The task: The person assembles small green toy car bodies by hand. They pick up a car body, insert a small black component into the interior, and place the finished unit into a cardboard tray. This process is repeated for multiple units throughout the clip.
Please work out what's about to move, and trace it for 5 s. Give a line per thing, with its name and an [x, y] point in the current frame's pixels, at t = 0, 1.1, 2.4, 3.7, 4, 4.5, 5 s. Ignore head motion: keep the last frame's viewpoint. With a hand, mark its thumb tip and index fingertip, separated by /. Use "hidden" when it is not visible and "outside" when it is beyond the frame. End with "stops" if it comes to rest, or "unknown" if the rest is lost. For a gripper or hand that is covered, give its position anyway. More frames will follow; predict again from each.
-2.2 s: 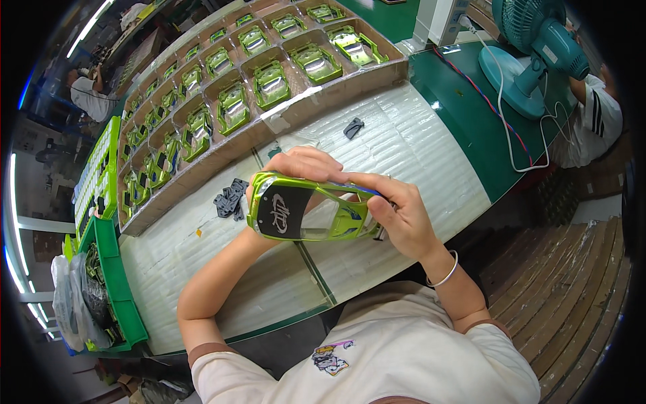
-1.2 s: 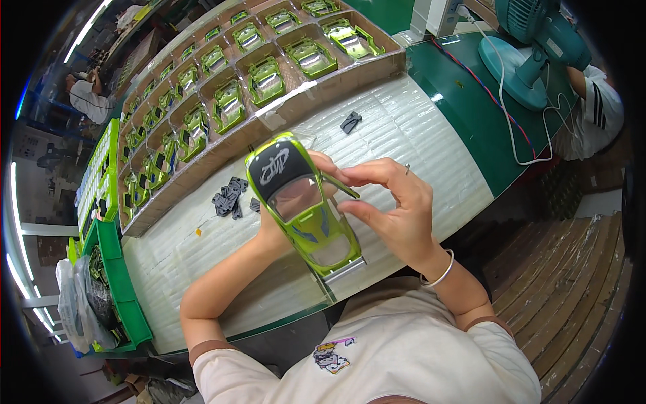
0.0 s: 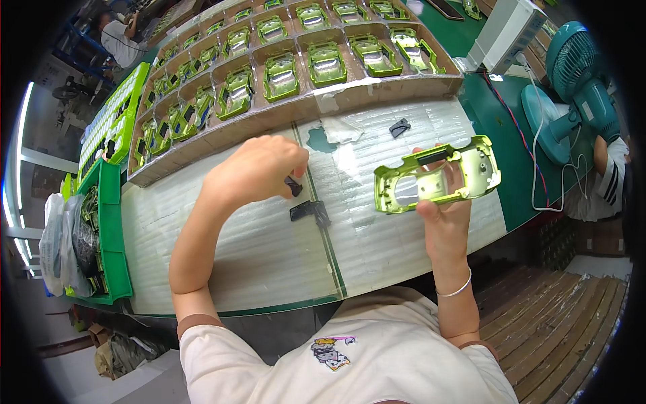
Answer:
green toy car body: [436, 177] [394, 229] [414, 230] [414, 245] [417, 246] [421, 185] outside
green toy car body: [273, 3] [273, 3] [273, 3] [273, 3] [273, 3] [273, 3] [322, 8]
small black plastic component: [294, 186] [409, 254] [427, 225] hidden hidden hidden hidden
left hand: [290, 186]/[296, 167] [368, 258]/[400, 246] [379, 261]/[402, 174] [392, 267]/[417, 213] [398, 279]/[423, 202] [404, 161]/[423, 162] outside
right hand: [413, 210]/[436, 145] [390, 239]/[410, 212] [470, 215]/[436, 139] [410, 237]/[423, 211] [415, 235]/[433, 218] [432, 188]/[443, 152] [429, 214]/[432, 202]

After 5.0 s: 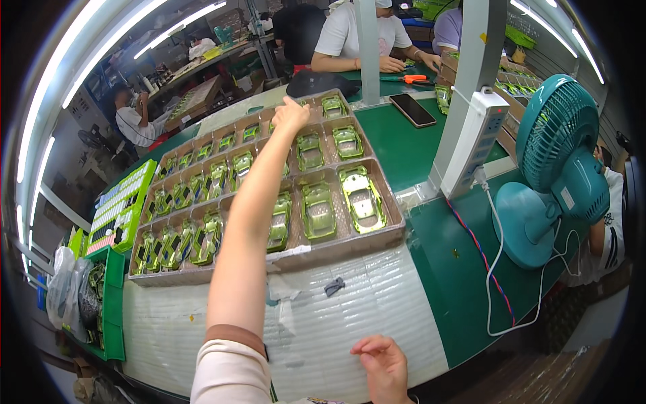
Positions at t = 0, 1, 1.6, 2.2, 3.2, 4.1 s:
green toy car body: [289, 148] [341, 210] [359, 340] [321, 370] [321, 351] [321, 349]
small black plastic component: [334, 287] [334, 287] [336, 281] [310, 395] [312, 346] [311, 342]
left hand: [310, 104]/[284, 101] [317, 239]/[303, 200] [323, 279]/[329, 272] [291, 385]/[297, 384] [299, 343]/[305, 341] [307, 336]/[301, 329]
right hand: [358, 358]/[361, 349] [357, 342]/[363, 297] [331, 365]/[375, 316] [302, 398]/[315, 373] [291, 383]/[323, 331] [290, 370]/[322, 336]

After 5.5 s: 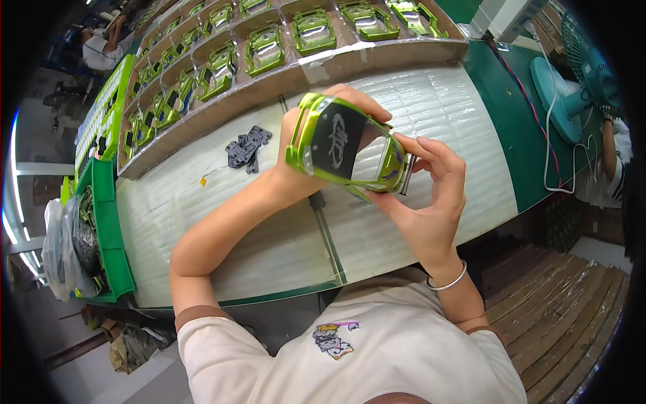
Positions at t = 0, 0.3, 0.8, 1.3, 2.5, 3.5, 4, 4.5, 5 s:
green toy car body: [348, 146] [353, 139] [358, 140] [380, 129] [447, 139] [461, 142] [426, 156] [386, 171] [352, 177]
left hand: [378, 134]/[379, 119] [377, 131]/[377, 113] [382, 124]/[382, 107] [361, 123]/[370, 103] [333, 132]/[328, 121] [336, 120]/[337, 116] [345, 131]/[355, 86] [370, 148]/[371, 128] [362, 162]/[366, 132]
right hand: [371, 191]/[417, 139] [358, 197]/[409, 144] [417, 181]/[407, 128] [364, 201]/[394, 116] [426, 166]/[450, 102] [455, 161]/[458, 106] [388, 194]/[419, 106] [352, 213]/[380, 142] [362, 198]/[415, 131]

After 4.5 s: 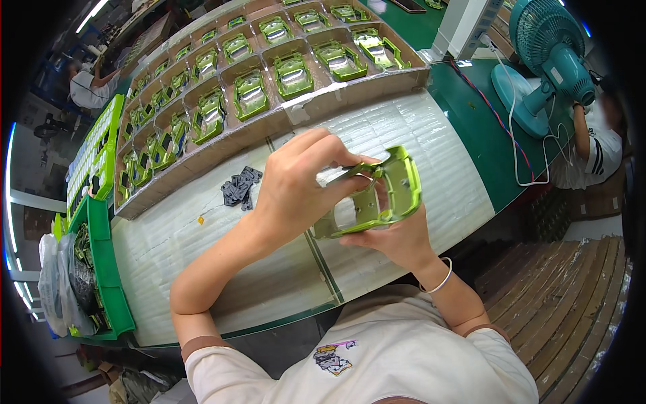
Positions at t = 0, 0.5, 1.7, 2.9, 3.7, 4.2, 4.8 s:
green toy car body: [365, 195] [336, 204] [398, 180] [377, 223] [382, 229] [376, 233] [379, 225]
small black plastic component: hidden hidden [306, 219] [374, 247] [382, 255] [379, 259] [385, 252]
left hand: [349, 177]/[349, 159] [344, 190]/[345, 163] [299, 217]/[302, 208] [351, 254]/[367, 238] [353, 258]/[376, 245] [341, 263]/[372, 252] [361, 262]/[381, 245]
right hand: [340, 236]/[358, 171] [347, 222]/[385, 157] [398, 203]/[396, 132] [357, 252]/[373, 203] [357, 252]/[371, 205] [356, 257]/[370, 210] [357, 272]/[368, 186]

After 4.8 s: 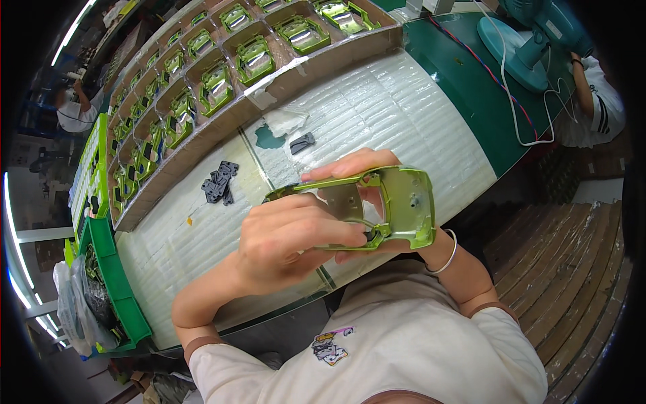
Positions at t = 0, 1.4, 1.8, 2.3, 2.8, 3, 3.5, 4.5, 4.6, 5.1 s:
green toy car body: [353, 207] [384, 215] [390, 224] [383, 227] [391, 230] [393, 233] [391, 232] [384, 231] [383, 232] [379, 239]
left hand: [343, 247]/[357, 230] [361, 252]/[353, 188] [360, 259]/[356, 196] [356, 263]/[354, 196] [364, 265]/[359, 200] [367, 269]/[359, 203] [370, 271]/[360, 199] [361, 270]/[358, 195] [361, 271]/[358, 196] [315, 188]/[368, 199]
right hand: [335, 261]/[335, 165] [344, 214]/[369, 184] [347, 225]/[378, 189] [357, 220]/[381, 185] [343, 227]/[375, 199] [346, 227]/[378, 201] [348, 225]/[375, 197] [352, 221]/[373, 199] [353, 221]/[374, 199] [357, 225]/[368, 216]

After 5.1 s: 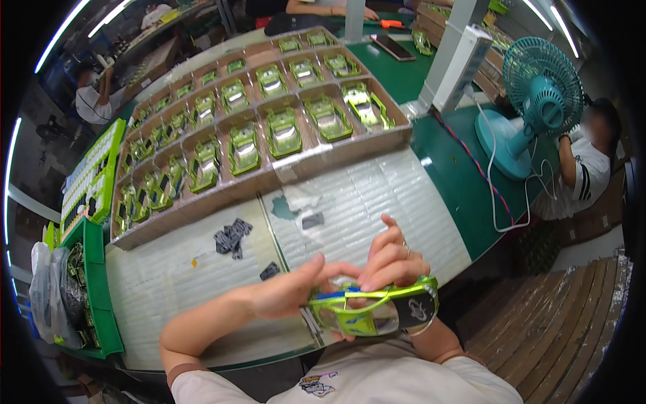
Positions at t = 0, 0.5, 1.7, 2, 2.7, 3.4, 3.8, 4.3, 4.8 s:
green toy car body: [371, 307] [289, 70] hidden hidden hidden hidden hidden hidden hidden
green toy car body: [235, 66] [235, 66] [312, 70] [375, 230] [369, 239] [344, 277] [346, 281] stops
small black plastic component: [270, 272] [270, 272] [270, 272] [271, 270] [274, 267] [349, 294] [348, 300] [347, 308] [348, 307]
left hand: [329, 264]/[364, 275] [278, 68]/[270, 62] [302, 85]/[292, 49] [326, 242]/[337, 229] [268, 271]/[262, 262] [321, 303]/[337, 292] [324, 307]/[335, 295] [309, 309]/[336, 303] [319, 311]/[337, 299]
right hand: [355, 295]/[365, 289] [379, 261]/[383, 238] [393, 243]/[380, 200] [376, 242]/[375, 203] [349, 271]/[380, 209] [329, 312]/[349, 263] [328, 314]/[350, 268] [329, 318]/[345, 278] [328, 322]/[352, 270]

